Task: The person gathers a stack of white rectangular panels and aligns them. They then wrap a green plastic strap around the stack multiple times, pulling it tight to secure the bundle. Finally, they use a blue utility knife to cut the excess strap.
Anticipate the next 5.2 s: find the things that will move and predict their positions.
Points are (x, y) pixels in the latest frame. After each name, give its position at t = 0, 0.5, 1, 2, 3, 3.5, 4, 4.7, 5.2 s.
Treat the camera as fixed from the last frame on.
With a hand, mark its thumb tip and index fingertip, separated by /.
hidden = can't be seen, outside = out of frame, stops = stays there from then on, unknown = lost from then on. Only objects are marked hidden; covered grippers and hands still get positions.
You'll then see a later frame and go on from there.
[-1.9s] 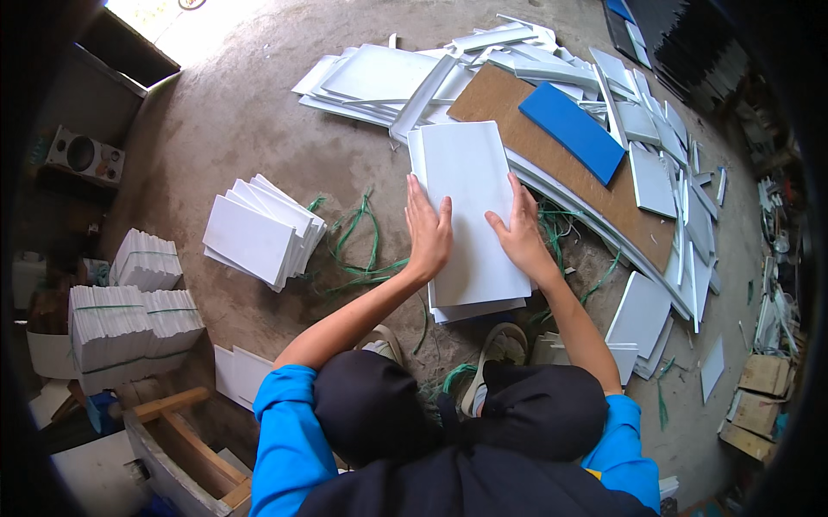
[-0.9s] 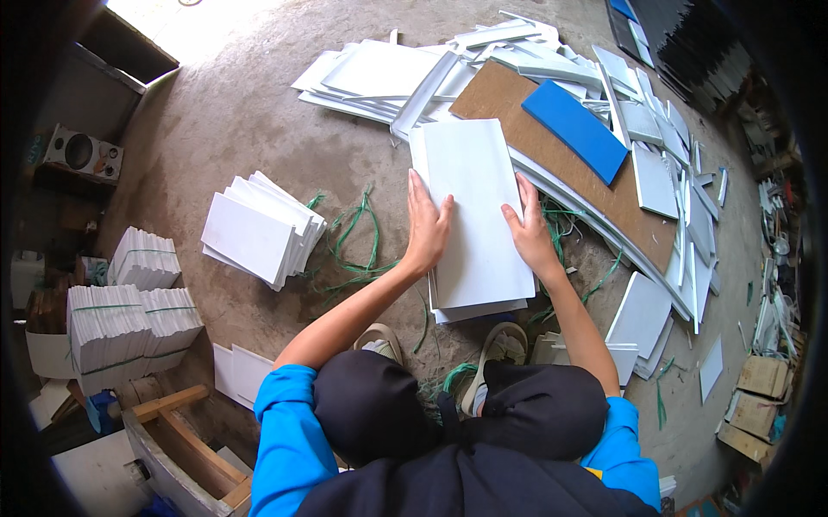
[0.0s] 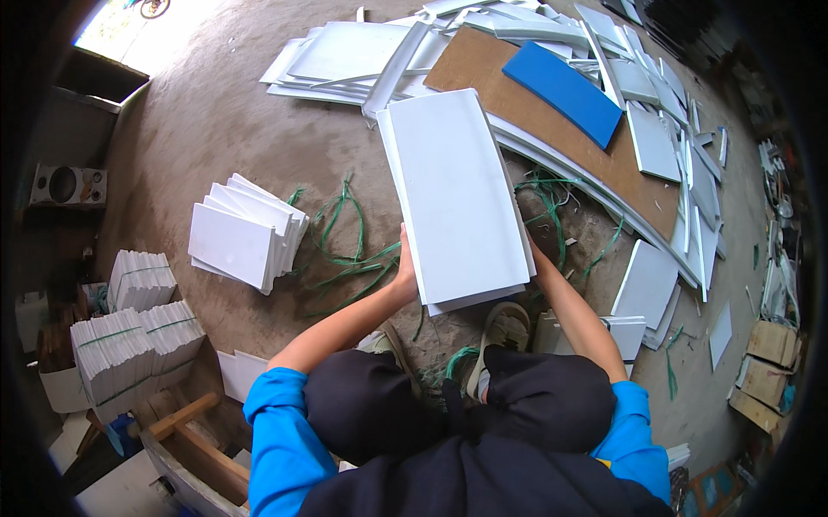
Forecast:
stack of white rectangular panels: (458, 200) (461, 199) (500, 194) (425, 203) (416, 179) (390, 163) (474, 208) (428, 242) (441, 237)
left hand: (405, 218)/(442, 220) (412, 209)/(445, 213) (441, 199)/(441, 205) (392, 212)/(376, 200) (391, 253)/(351, 219) (355, 199)/(319, 182) (413, 215)/(431, 221) (369, 218)/(374, 209) (371, 245)/(361, 228)
right hand: (502, 197)/(486, 198) (495, 168)/(509, 145) (558, 163)/(569, 144) (457, 173)/(476, 163) (471, 226)/(473, 200) (486, 161)/(502, 97) (510, 194)/(484, 153) (432, 254)/(409, 217) (507, 202)/(496, 187)

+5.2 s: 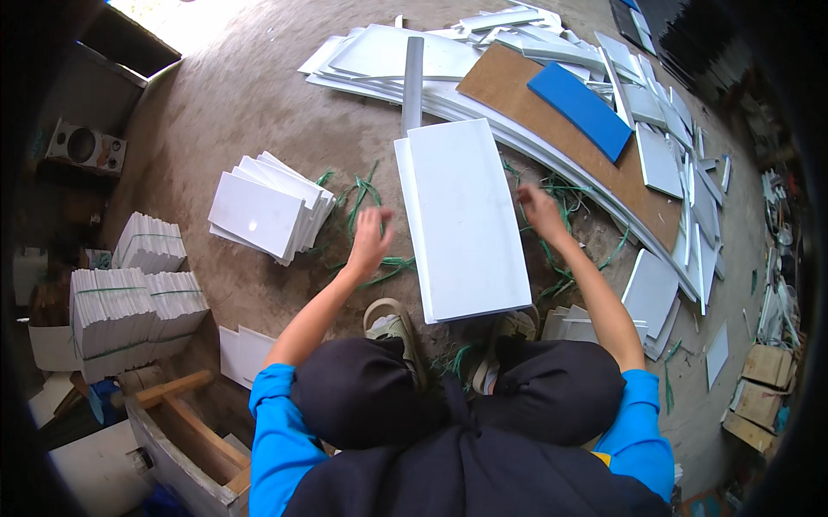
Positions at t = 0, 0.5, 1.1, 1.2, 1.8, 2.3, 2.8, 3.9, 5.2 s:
green plastic strap: (360, 213) (368, 225) (386, 235) (391, 232) (385, 238) (387, 189) (423, 158) (453, 151) (459, 151)
left hand: (398, 229)/(390, 213) (412, 262)/(410, 251) (421, 221)/(424, 231) (423, 215)/(423, 226) (411, 196)/(403, 195) (368, 182)/(359, 182) (411, 116)/(410, 128) (448, 142)/(446, 139) (453, 138)/(448, 136)
right hand: (526, 203)/(517, 189) (510, 238)/(506, 227) (498, 228)/(496, 231) (503, 226)/(499, 229) (494, 180)/(495, 189) (519, 158)/(526, 168) (510, 115)/(494, 123) (464, 151)/(463, 126) (528, 133)/(529, 122)

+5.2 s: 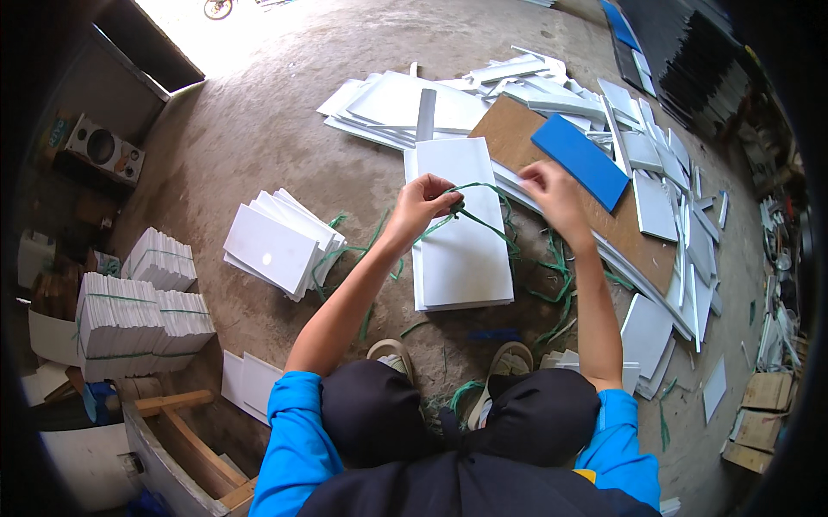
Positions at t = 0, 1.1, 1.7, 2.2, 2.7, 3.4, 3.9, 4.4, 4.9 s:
stack of white rectangular panels: (461, 225) (461, 225) (461, 225) (456, 225) (432, 224) (421, 238) (415, 237) (428, 226) (453, 214)
green plastic strap: (461, 208) (459, 200) (463, 222) (474, 220) (448, 222) stops
left hand: (456, 193)/(452, 190) (435, 224)/(422, 222) (450, 331)/(458, 341) (437, 307)/(444, 300) (399, 307)/(404, 304) (429, 345)/(432, 327) (426, 338)/(430, 325) (378, 276)/(372, 267) (379, 240)/(384, 235)
right hand: (526, 187)/(527, 176) (542, 133)/(547, 133) (461, 140)/(461, 132) (458, 141)/(457, 141) (493, 158)/(482, 139) (473, 189)/(472, 178) (466, 185)/(461, 181) (499, 236)/(504, 222) (539, 226)/(528, 221)

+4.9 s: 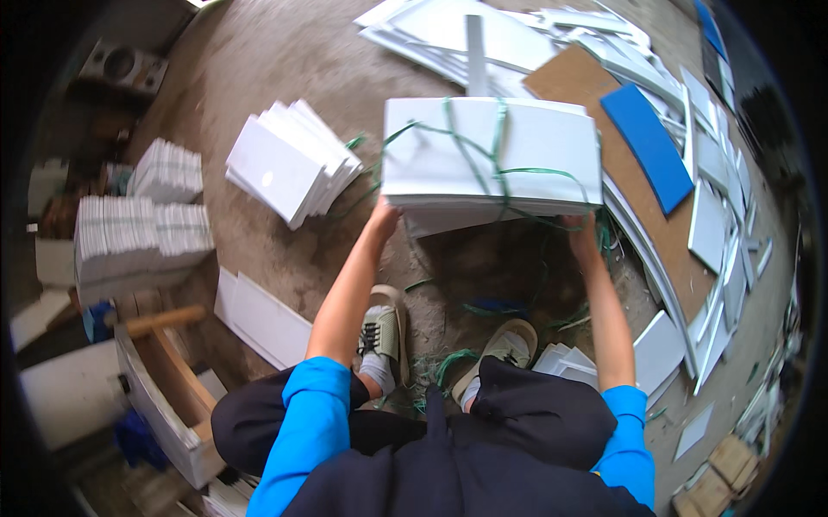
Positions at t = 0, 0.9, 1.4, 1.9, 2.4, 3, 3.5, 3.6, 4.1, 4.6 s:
stack of white rectangular panels: (490, 162) (488, 168) (490, 169) (484, 173) (480, 180) stops
green plastic strap: (497, 168) (497, 168) (497, 168) (497, 168) (497, 168) (497, 168) (478, 161) (472, 163) (520, 184) (501, 178)
left hand: (399, 174)/(407, 168) (412, 201)/(409, 191) (407, 189)/(413, 184) (392, 188)/(398, 178) (381, 190)/(359, 149) (416, 154)/(409, 106) (443, 146)/(425, 145) (431, 134)/(416, 142) (482, 150)/(469, 148) (468, 148)/(469, 148)

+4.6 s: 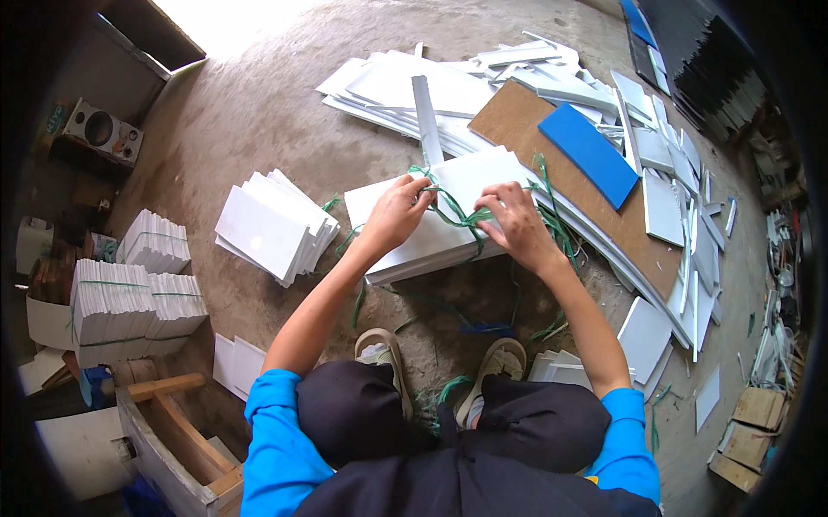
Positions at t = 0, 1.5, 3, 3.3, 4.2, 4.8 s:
green plastic strap: (459, 213) (438, 205) (440, 210) (437, 210) (457, 195) (457, 186)
left hand: (428, 192)/(428, 192) (426, 172)/(433, 172) (423, 194)/(437, 192) (412, 191)/(420, 187) (406, 192)/(384, 172) (372, 196)/(347, 178)
right hand: (482, 224)/(484, 211) (451, 249)/(469, 235) (468, 232)/(483, 215) (465, 224)/(469, 203) (519, 205)/(523, 202) (515, 162)/(510, 166)

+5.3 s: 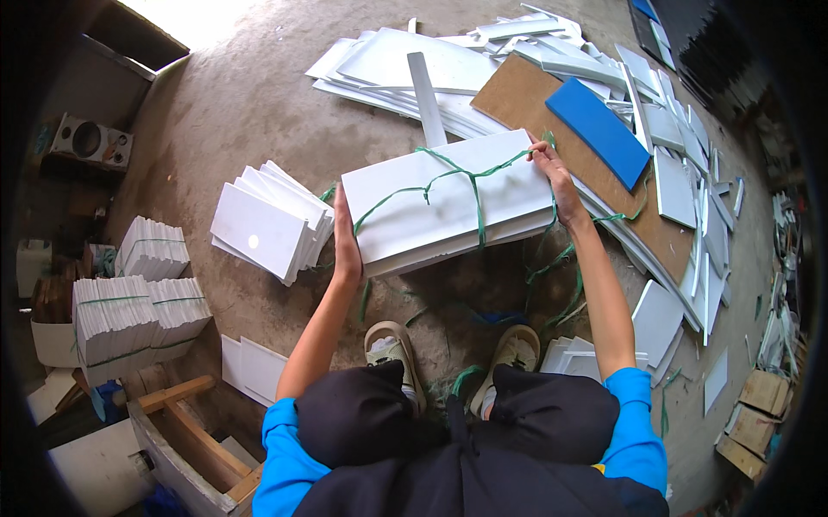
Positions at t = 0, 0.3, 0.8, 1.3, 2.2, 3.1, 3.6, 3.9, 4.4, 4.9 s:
left hand: (348, 208)/(334, 186) (399, 288)/(351, 236) (405, 269)/(387, 244) (395, 273)/(384, 237) (363, 253)/(361, 234) (353, 202)/(331, 171) (404, 156)/(391, 176) (365, 169)/(348, 180) (370, 185)/(362, 199) (344, 179)/(323, 199)
right hand: (538, 151)/(534, 157) (551, 161)/(546, 162) (552, 165)/(545, 164) (560, 174)/(538, 161) (534, 203)/(523, 190) (509, 201)/(516, 165) (487, 195)/(495, 192) (531, 185)/(535, 186) (528, 184)/(535, 193) (552, 154)/(550, 165)

